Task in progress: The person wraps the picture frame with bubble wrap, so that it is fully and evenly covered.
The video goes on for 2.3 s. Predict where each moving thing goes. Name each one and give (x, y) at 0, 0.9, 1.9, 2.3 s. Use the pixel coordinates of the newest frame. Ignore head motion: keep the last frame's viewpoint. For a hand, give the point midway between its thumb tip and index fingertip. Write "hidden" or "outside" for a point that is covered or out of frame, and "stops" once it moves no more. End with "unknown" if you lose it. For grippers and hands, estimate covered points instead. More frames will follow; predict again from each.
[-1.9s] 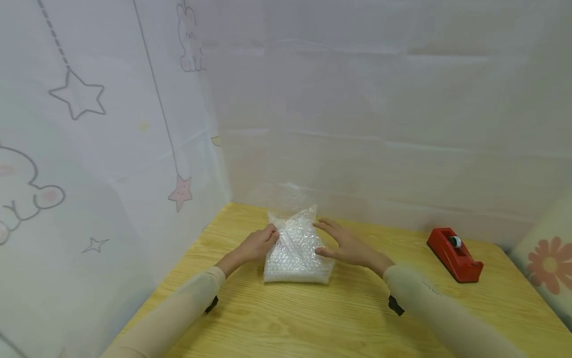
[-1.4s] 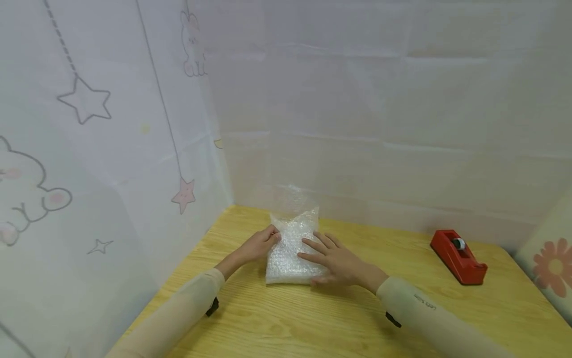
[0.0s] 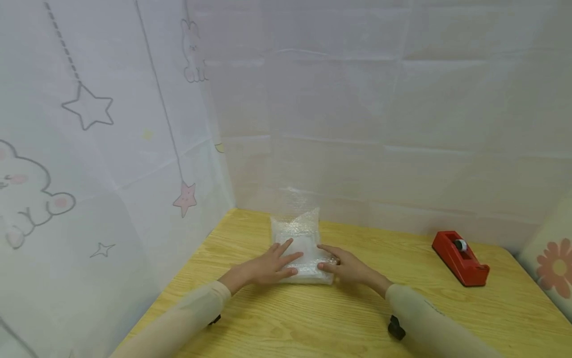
left hand: (291, 261) (299, 260) (302, 269) unknown
right hand: (311, 255) (311, 258) (328, 226) unknown

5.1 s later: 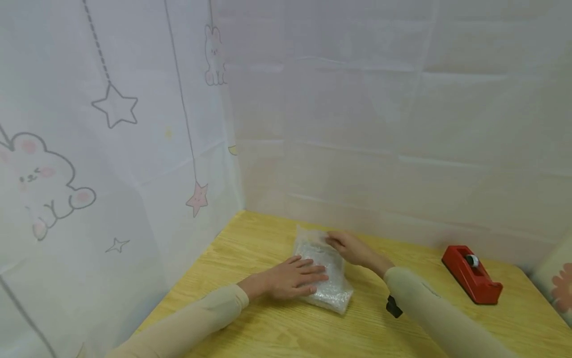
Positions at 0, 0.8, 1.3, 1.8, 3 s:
left hand: (313, 282) (309, 276) (309, 270) (308, 271) unknown
right hand: (319, 243) (320, 259) (318, 262) (316, 267) unknown

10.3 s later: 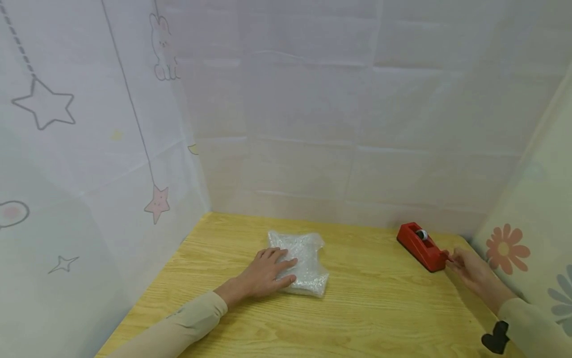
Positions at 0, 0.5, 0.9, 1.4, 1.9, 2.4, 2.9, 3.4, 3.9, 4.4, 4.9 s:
strip of clear tape: hidden hidden hidden hidden hidden hidden hidden hidden (444, 262) (460, 248) hidden

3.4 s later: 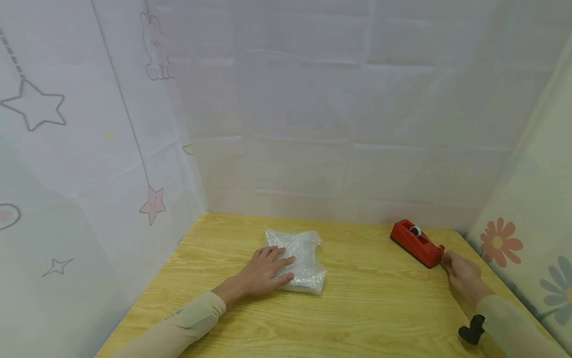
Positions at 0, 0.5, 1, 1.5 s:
strip of clear tape: hidden (440, 257) (455, 243) hidden
right hand: (438, 254) (439, 255) (446, 246) unknown

